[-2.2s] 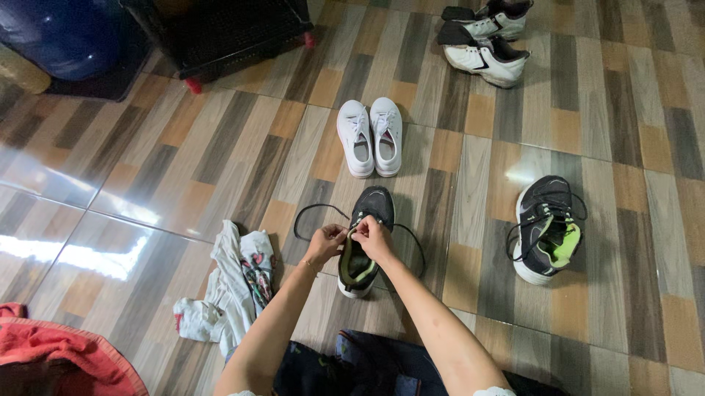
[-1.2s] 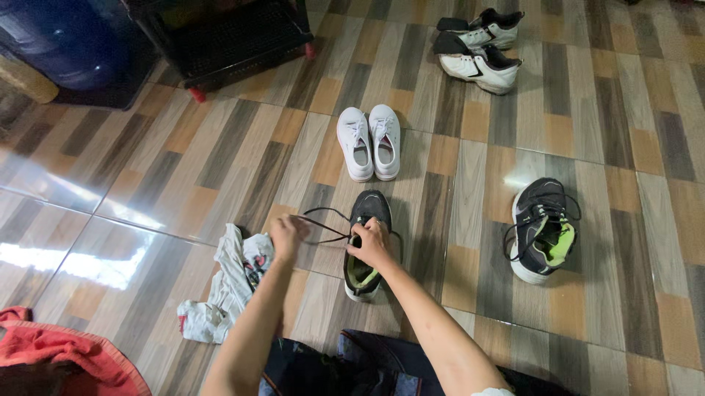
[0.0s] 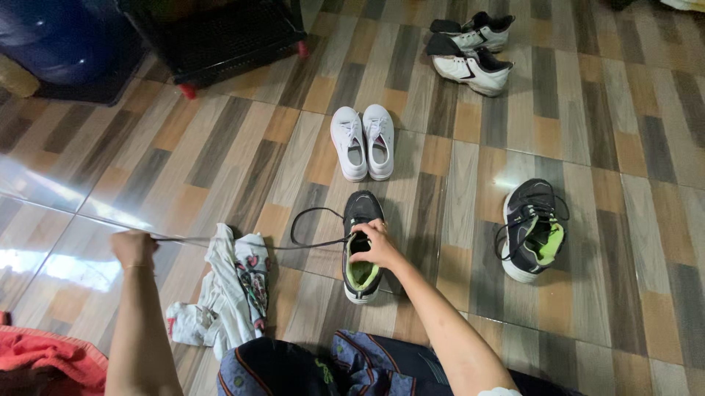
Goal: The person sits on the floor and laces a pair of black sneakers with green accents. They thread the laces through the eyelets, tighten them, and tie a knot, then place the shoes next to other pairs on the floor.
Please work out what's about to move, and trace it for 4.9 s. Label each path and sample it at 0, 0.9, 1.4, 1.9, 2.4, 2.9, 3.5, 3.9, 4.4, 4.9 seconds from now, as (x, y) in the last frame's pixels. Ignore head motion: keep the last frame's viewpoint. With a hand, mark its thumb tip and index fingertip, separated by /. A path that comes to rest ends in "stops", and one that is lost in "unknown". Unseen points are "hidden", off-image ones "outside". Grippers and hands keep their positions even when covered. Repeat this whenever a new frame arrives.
black sneaker with green lining: (362, 246) (363, 249) (363, 249) (363, 249) (364, 249) (367, 248) (368, 250) (387, 267) (395, 258) (396, 243)
left hand: (141, 224)/(147, 231) (345, 246)/(345, 242) (344, 244)/(347, 242) (345, 242)/(351, 246) (348, 245)/(350, 250) (345, 244)/(348, 253) (307, 202)/(316, 204) (287, 126)/(304, 125) (379, 176)/(375, 171) (401, 219)/(392, 212)
right hand: (352, 259)/(355, 233) (363, 248)/(366, 239) (360, 246)/(362, 242) (358, 246)/(361, 243) (350, 253)/(353, 241) (362, 254)/(369, 232) (378, 250)/(385, 244) (394, 250)/(398, 248) (407, 236)/(411, 234) (415, 204)/(418, 202)

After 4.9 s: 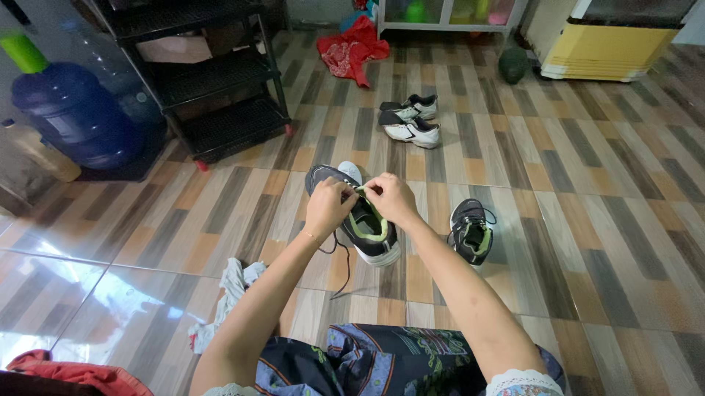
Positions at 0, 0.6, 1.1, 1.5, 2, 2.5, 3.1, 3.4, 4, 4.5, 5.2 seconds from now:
black sneaker with green lining: (357, 216) (354, 215) (355, 218) (357, 218) (360, 218) (358, 254) (357, 262) stops
left hand: (356, 197)/(351, 194) (354, 192)/(348, 190) (352, 194)/(347, 193) (355, 197)/(355, 193) (354, 195)/(352, 192) (357, 234)/(357, 230) (361, 255)/(363, 248) (367, 259)/(364, 251) (369, 264)/(364, 254) (368, 268)/(361, 244) (355, 276)/(343, 265)
right hand: (365, 190)/(368, 190) (362, 184)/(363, 183) (359, 188)/(361, 187) (362, 187)/(363, 186) (361, 188)/(358, 181) (364, 231)/(358, 227) (368, 253)/(365, 253) (373, 256)/(369, 255) (398, 224)/(395, 224) (415, 186)/(420, 182) (370, 256)/(371, 255)

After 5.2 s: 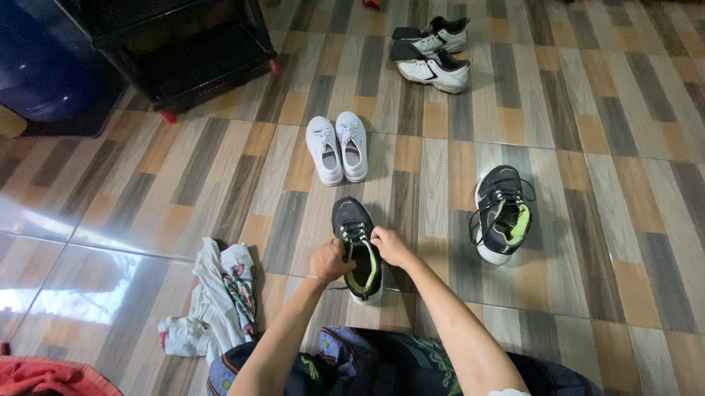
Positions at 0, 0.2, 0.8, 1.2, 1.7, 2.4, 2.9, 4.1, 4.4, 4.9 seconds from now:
left hand: (353, 265)/(339, 251) (353, 265)/(339, 250) (333, 232)/(340, 236) (352, 230)/(347, 234) (363, 235)/(361, 231) (357, 232)/(353, 224) (337, 216)/(353, 217) (350, 257)/(343, 252) (349, 238)/(348, 244) (358, 224)/(363, 233)
right hand: (372, 240)/(374, 238) (374, 239)/(375, 238) (381, 231)/(382, 227) (373, 231)/(373, 227) (368, 230)/(360, 220) (364, 236)/(365, 237) (375, 226)/(371, 226) (383, 258)/(385, 251) (378, 245)/(382, 250) (368, 228)/(362, 228)

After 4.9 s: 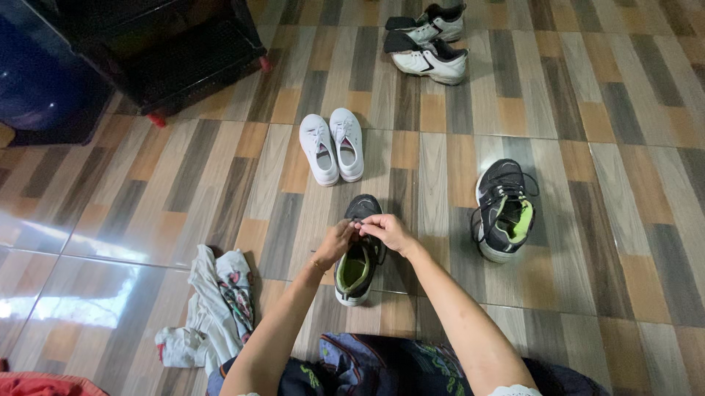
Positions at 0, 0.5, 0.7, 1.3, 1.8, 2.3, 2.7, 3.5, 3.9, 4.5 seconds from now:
left hand: (354, 223)/(359, 232) (357, 231)/(352, 223) (351, 243)/(352, 226) (350, 239)/(351, 234) (352, 236)/(348, 230) (324, 233)/(323, 238) (326, 237)/(322, 237) (329, 248)/(323, 246) (307, 241)/(309, 247) (309, 249)/(314, 246)
right hand: (364, 228)/(358, 227) (356, 229)/(355, 223) (365, 229)/(362, 225) (364, 238)/(366, 240) (360, 240)/(354, 239) (372, 235)/(370, 228) (370, 239)/(370, 237) (362, 241)/(364, 242) (379, 229)/(380, 230) (384, 225)/(383, 226)

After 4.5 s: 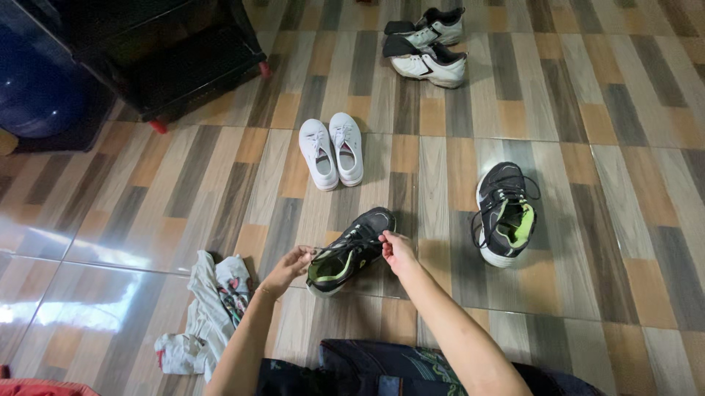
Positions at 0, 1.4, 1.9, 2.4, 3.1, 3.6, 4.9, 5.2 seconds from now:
black sneaker with green lining: (350, 252) (424, 154) (426, 148) (433, 148) stops
black sneaker with green lining: (506, 213) (506, 213) (506, 213) (496, 219) (409, 252) (406, 259) (399, 250) (395, 253)
left hand: (309, 255)/(315, 252) (417, 184)/(397, 169) (420, 171)/(390, 163) (482, 242)/(467, 215) (391, 268)/(381, 244) (357, 223)/(351, 238) (382, 247)/(381, 238) (408, 261)/(410, 239)
right hand: (385, 230)/(384, 231) (416, 207)/(427, 181) (460, 190)/(466, 175) (510, 211)/(523, 209) (428, 243)/(431, 239) (441, 208)/(443, 201) (425, 240)/(426, 241) (417, 239)/(420, 241)

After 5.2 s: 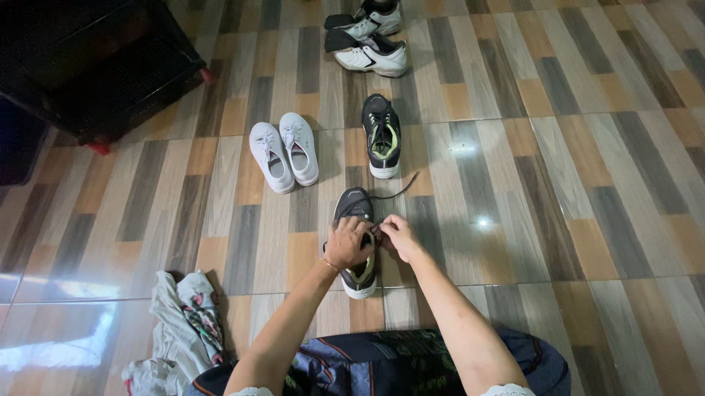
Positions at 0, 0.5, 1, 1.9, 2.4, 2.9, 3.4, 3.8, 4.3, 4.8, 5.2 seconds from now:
left hand: (371, 248)/(370, 226) (375, 243)/(368, 228) (376, 241)/(366, 232) (363, 238)/(361, 233) (366, 241)/(363, 236) (363, 240)/(360, 234) (361, 241)/(359, 237) (359, 243)/(358, 235) (315, 240)/(305, 232) (330, 258)/(328, 249) (326, 254)/(326, 256)
right hand: (380, 225)/(383, 227) (388, 223)/(387, 225) (387, 220)/(389, 222) (375, 237)/(375, 234) (374, 236)/(374, 233) (373, 238)/(372, 234) (374, 239)/(371, 236) (377, 238)/(372, 236) (378, 232)/(377, 232) (374, 228)/(375, 223) (370, 215)/(363, 196)

